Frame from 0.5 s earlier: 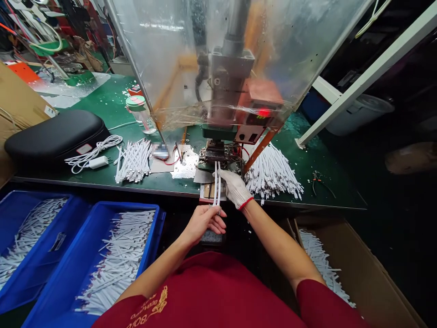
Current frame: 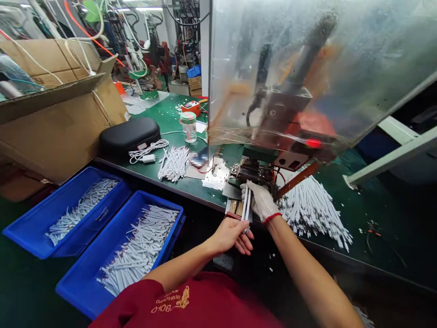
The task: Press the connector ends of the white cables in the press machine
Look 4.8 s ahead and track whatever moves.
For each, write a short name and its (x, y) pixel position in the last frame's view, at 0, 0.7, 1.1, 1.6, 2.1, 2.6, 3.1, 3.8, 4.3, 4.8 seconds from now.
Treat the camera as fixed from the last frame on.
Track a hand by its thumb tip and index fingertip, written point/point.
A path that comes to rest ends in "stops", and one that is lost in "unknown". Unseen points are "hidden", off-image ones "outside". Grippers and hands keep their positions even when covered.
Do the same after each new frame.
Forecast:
pair of white cables: (246, 206) (246, 206) (246, 206) (246, 207) (246, 208) (233, 225) (235, 234) (167, 172) (167, 166) hidden
left hand: (252, 219)/(252, 238) (251, 218)/(252, 237) (251, 218)/(253, 237) (251, 218)/(253, 237) (250, 225)/(252, 243) (227, 250)/(229, 261) (227, 256)/(228, 265) (174, 196)/(174, 198) unknown

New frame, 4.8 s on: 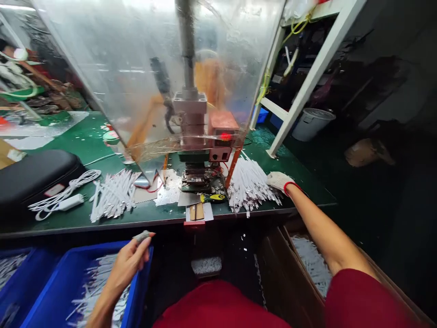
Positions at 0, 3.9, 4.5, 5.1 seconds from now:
pair of white cables: hidden hidden (256, 176) (210, 225)
left hand: (152, 238)/(154, 234) (133, 193)/(135, 186) (130, 204)/(135, 199) (195, 256)/(200, 262)

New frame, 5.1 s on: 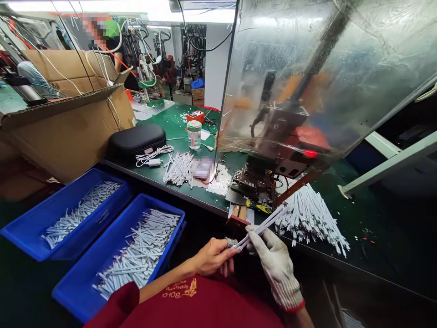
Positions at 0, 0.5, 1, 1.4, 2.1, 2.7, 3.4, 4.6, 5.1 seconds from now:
pair of white cables: (258, 230) (254, 227) (250, 212) (244, 206) stops
left hand: (238, 248)/(237, 257) (242, 251)/(237, 261) (249, 237)/(248, 244) (246, 228)/(245, 234) (244, 222)/(243, 238) (244, 222)/(243, 237) (245, 216)/(247, 236) stops
right hand: (250, 230)/(245, 228) (246, 231)/(241, 236) (250, 204)/(246, 210) (243, 199)/(239, 204) (241, 193)/(238, 199) (242, 193)/(238, 199) (243, 184)/(241, 187) stops

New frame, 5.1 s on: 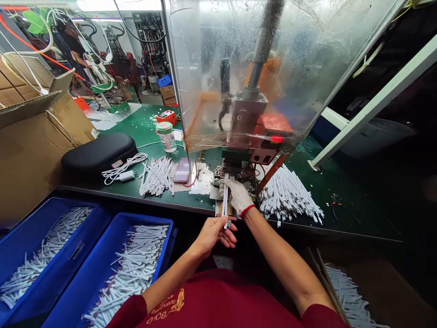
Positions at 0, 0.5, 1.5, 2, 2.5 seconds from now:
pair of white cables: (225, 200) (226, 247) hidden hidden hidden
left hand: (229, 213)/(237, 229) (212, 268)/(208, 287) (158, 180)/(152, 180) (170, 173)/(168, 166) (174, 177)/(177, 172)

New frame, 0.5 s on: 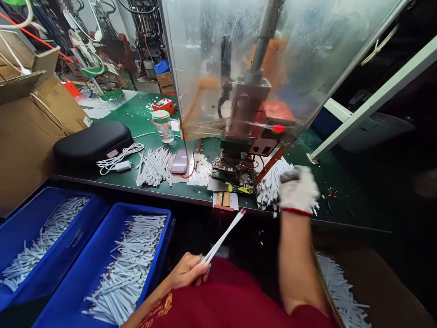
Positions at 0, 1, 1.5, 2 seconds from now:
left hand: (208, 256)/(205, 274) (155, 172)/(149, 172) (167, 164)/(166, 157) (171, 168)/(174, 164)

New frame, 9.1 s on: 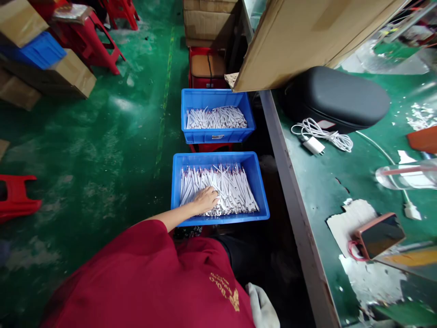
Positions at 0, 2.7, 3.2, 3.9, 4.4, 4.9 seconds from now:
single white cable: hidden (235, 177) (302, 281) outside outside outside
left hand: (218, 199)/(216, 199) (243, 180)/(235, 183) (313, 302)/(293, 268) outside outside outside

